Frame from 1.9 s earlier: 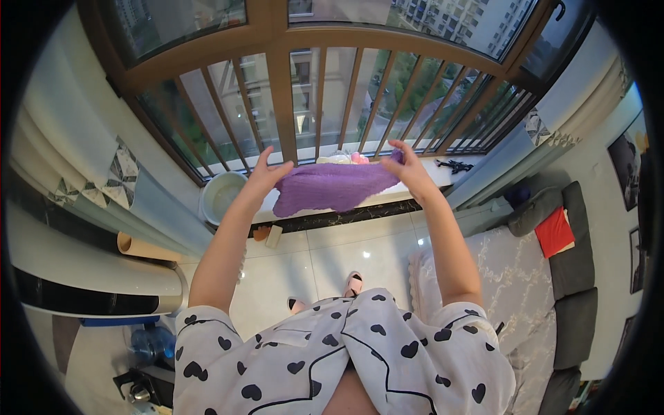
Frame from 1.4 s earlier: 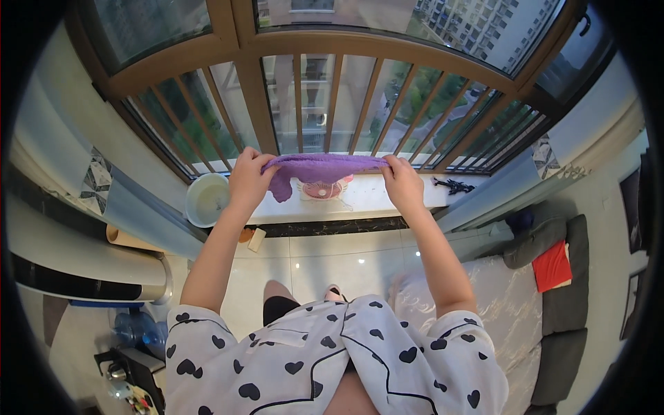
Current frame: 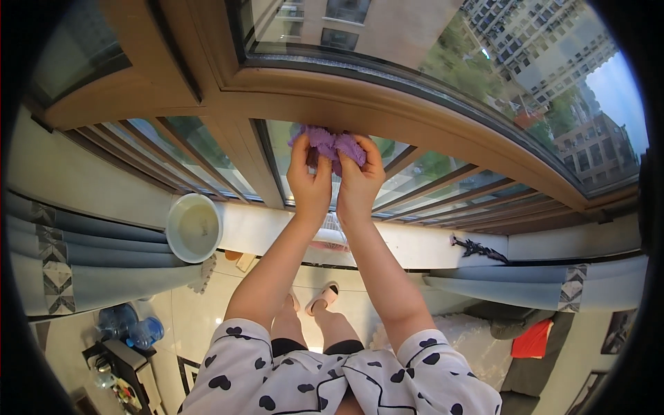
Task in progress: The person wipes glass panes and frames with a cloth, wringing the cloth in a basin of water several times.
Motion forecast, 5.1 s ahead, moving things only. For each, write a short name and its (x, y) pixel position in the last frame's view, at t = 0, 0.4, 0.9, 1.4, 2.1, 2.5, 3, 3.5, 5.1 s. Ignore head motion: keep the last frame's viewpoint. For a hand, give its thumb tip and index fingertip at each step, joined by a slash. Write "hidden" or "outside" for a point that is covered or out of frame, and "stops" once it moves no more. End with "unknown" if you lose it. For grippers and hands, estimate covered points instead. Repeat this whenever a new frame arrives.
purple cloth: (328, 144) (326, 154) (318, 185) (316, 190) (285, 138) (283, 143) (291, 181) (291, 178) (297, 208)
left hand: (325, 151)/(311, 131) (327, 162)/(314, 146) (315, 186)/(309, 178) (312, 191)/(309, 186) (291, 141)/(288, 129) (291, 157)/(288, 145) (296, 193)/(292, 178) (291, 188)/(291, 180) (301, 212)/(303, 204)
right hand: (341, 150)/(349, 136) (339, 161)/(347, 148) (325, 187)/(328, 179) (322, 191)/(323, 185) (300, 153)/(308, 139) (301, 157)/(299, 149) (309, 192)/(299, 178) (307, 192)/(300, 180) (300, 213)/(300, 206)

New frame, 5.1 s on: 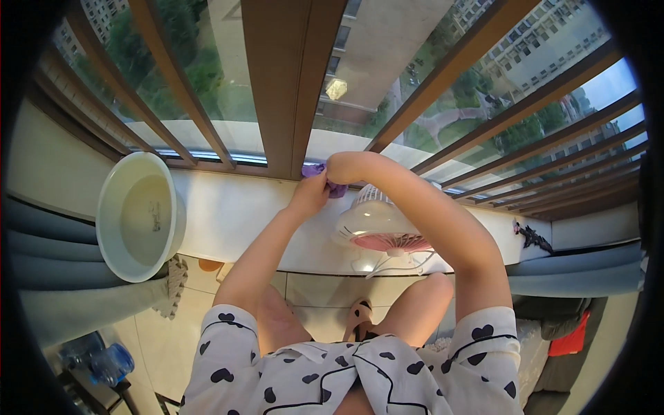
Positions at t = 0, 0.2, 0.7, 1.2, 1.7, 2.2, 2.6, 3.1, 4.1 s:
purple cloth: (324, 176) (319, 177) (313, 181) (335, 191) (305, 186) (305, 184) (311, 160) (314, 174) (325, 180)
left hand: (329, 185)/(333, 169) (322, 189)/(326, 181) (315, 193)/(312, 175) (329, 202)/(326, 192) (313, 202)/(307, 182) (314, 198)/(308, 174) (334, 179)/(321, 152) (332, 192)/(331, 175) (333, 191)/(330, 174)
right hand: (332, 182)/(329, 173) (326, 183)/(327, 182) (317, 180)/(319, 185) (322, 179)/(327, 182) (311, 198)/(298, 188) (312, 193)/(309, 189) (325, 168)/(320, 160) (336, 189)/(332, 185) (326, 173)/(324, 173)

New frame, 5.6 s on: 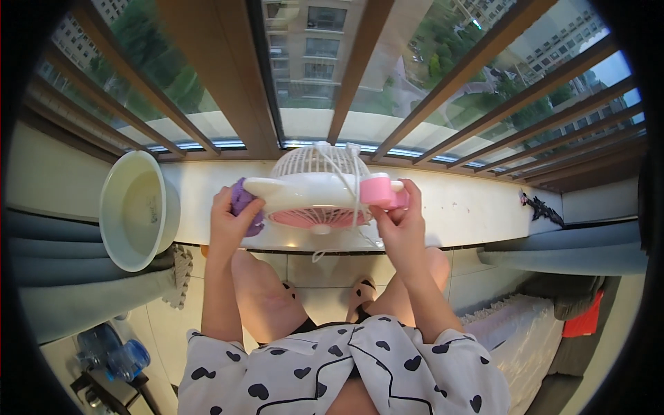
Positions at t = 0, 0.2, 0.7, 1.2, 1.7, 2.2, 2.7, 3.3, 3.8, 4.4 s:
purple cloth: (246, 205) (205, 206) (182, 230) (384, 159) outside hidden hidden outside (386, 55) (386, 100)
small white and pink fan: (320, 191) (278, 186) (263, 183) stops
left hand: (259, 203)/(253, 195) (214, 196)/(210, 190) (170, 226)/(164, 209) (375, 203)/(387, 132) outside unknown
right hand: (374, 208)/(399, 181) (326, 202)/(351, 174) (338, 224)/(356, 189) (392, 195)/(412, 135) outside unknown

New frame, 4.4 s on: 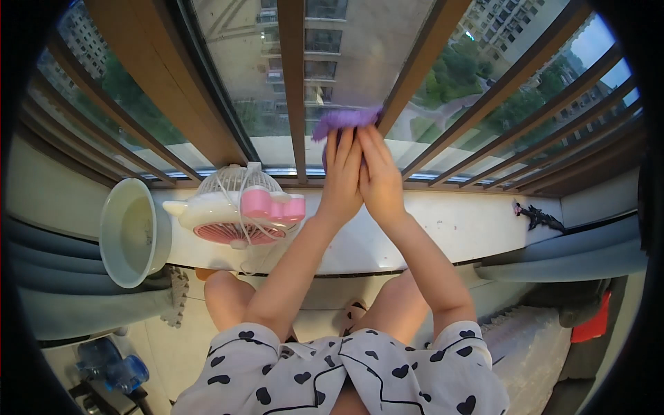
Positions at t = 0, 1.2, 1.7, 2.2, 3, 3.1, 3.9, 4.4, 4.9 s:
purple cloth: (347, 124) (327, 146) (334, 183) (331, 180) (339, 188) (338, 188) (348, 193) stops
left hand: (368, 163)/(362, 129) (339, 176)/(312, 157) (333, 192)/(315, 176) (340, 200)/(334, 179) (346, 200)/(339, 179) (343, 202)/(336, 181) (344, 198)/(342, 179) (340, 202)/(342, 182) (338, 199)/(340, 178)
right hand: (363, 159)/(362, 129) (333, 179)/(320, 152) (321, 190)/(322, 174) (340, 193)/(338, 179) (344, 201)/(341, 185) (341, 201)/(336, 184) (341, 200)/(344, 186) (349, 205)/(352, 196) (350, 202)/(356, 189)

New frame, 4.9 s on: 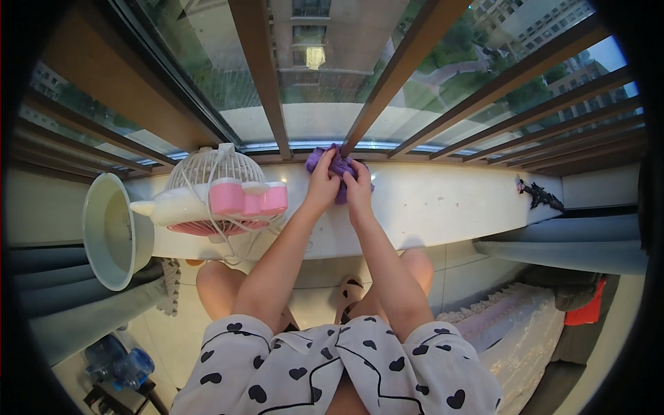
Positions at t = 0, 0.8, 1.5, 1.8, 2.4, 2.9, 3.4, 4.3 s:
purple cloth: (337, 169) (316, 167) (340, 170) (344, 169) (374, 117) (356, 139) hidden hidden
left hand: (331, 173)/(333, 150) (319, 181)/(305, 151) (332, 180)/(332, 150) (341, 174)/(336, 151) (379, 129)/(363, 105) (356, 144)/(343, 128) unknown
right hand: (344, 176)/(350, 161) (338, 188)/(334, 169) (344, 189)/(353, 167) (349, 184)/(356, 162) (394, 129)/(391, 114) (372, 143)/(378, 131) unknown

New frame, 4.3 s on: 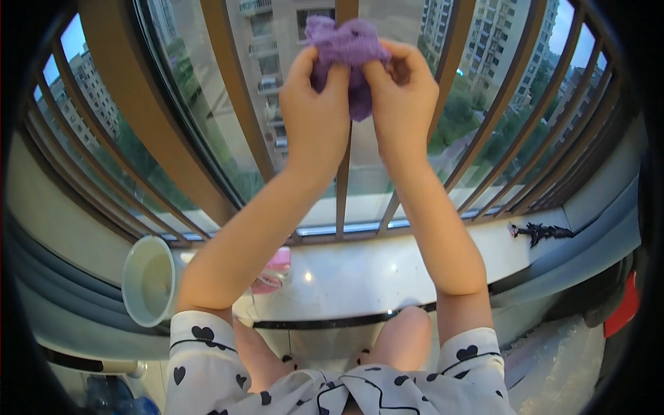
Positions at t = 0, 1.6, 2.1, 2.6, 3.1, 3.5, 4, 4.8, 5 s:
purple cloth: (345, 50) (374, 160) (386, 68) outside outside (398, 84) (373, 182) (360, 233) (360, 235)
left hand: (344, 61)/(336, 53) (367, 210)/(375, 183) (358, 142)/(374, 101) outside outside (362, 150)/(381, 123) (362, 229)/(367, 203) (357, 253)/(362, 238) (358, 253)/(362, 240)
right hand: (367, 59)/(373, 45) (400, 175)/(408, 163) (375, 102)/(378, 63) outside outside (400, 124)/(406, 90) (370, 209)/(377, 187) (364, 246)/(370, 234) (365, 245)/(369, 237)

